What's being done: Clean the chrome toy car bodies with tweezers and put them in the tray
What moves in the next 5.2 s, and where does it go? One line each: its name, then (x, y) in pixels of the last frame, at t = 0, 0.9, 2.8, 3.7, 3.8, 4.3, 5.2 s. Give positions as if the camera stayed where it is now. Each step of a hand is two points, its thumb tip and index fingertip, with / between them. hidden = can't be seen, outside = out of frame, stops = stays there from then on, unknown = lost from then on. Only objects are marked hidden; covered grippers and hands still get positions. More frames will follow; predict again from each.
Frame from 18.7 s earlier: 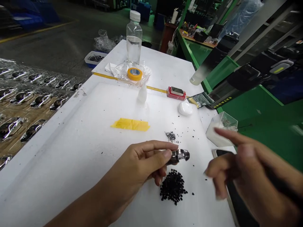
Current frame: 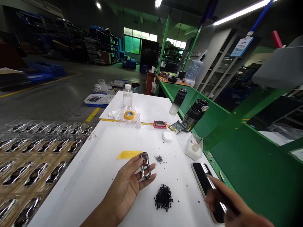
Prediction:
chrome toy car body: (145, 166) (148, 173) (152, 187) (163, 196) (163, 195) (166, 193) (154, 181)
black tweezers: hidden (184, 167) hidden (144, 153) (144, 153) (147, 146) (180, 186)
left hand: (144, 161)/(144, 158) (156, 172)/(158, 178) (160, 174)/(164, 179) (170, 201)/(175, 191) (168, 202)/(175, 191) (164, 186)/(172, 186) (156, 166)/(163, 179)

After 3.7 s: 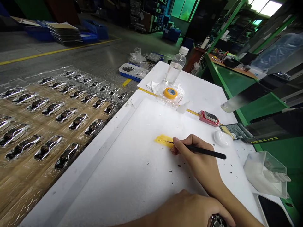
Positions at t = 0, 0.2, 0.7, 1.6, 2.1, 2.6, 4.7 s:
chrome toy car body: (217, 221) (217, 221) (231, 226) (215, 201) (214, 202) (213, 202) (215, 199)
black tweezers: (198, 149) (198, 149) (216, 145) outside outside outside hidden
left hand: outside/(238, 225) outside (236, 221)/(239, 219) (220, 178)/(235, 208) (217, 178)/(230, 208) (218, 178)/(230, 206) (217, 177)/(217, 172)
right hand: (173, 138)/(178, 150) (174, 138)/(178, 150) (196, 135)/(200, 147) (236, 211)/outside (230, 207)/(240, 225) (230, 208)/(245, 226) outside

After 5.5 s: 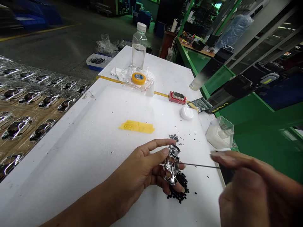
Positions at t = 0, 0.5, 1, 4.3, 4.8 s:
chrome toy car body: (172, 164) (173, 160) (175, 162) (182, 184) (173, 194)
black tweezers: hidden hidden (275, 189) hidden (195, 132)
left hand: (170, 147)/(175, 143) (170, 146)/(172, 137) (176, 151)/(180, 142) (185, 207)/(207, 192) (181, 170)/(187, 187)

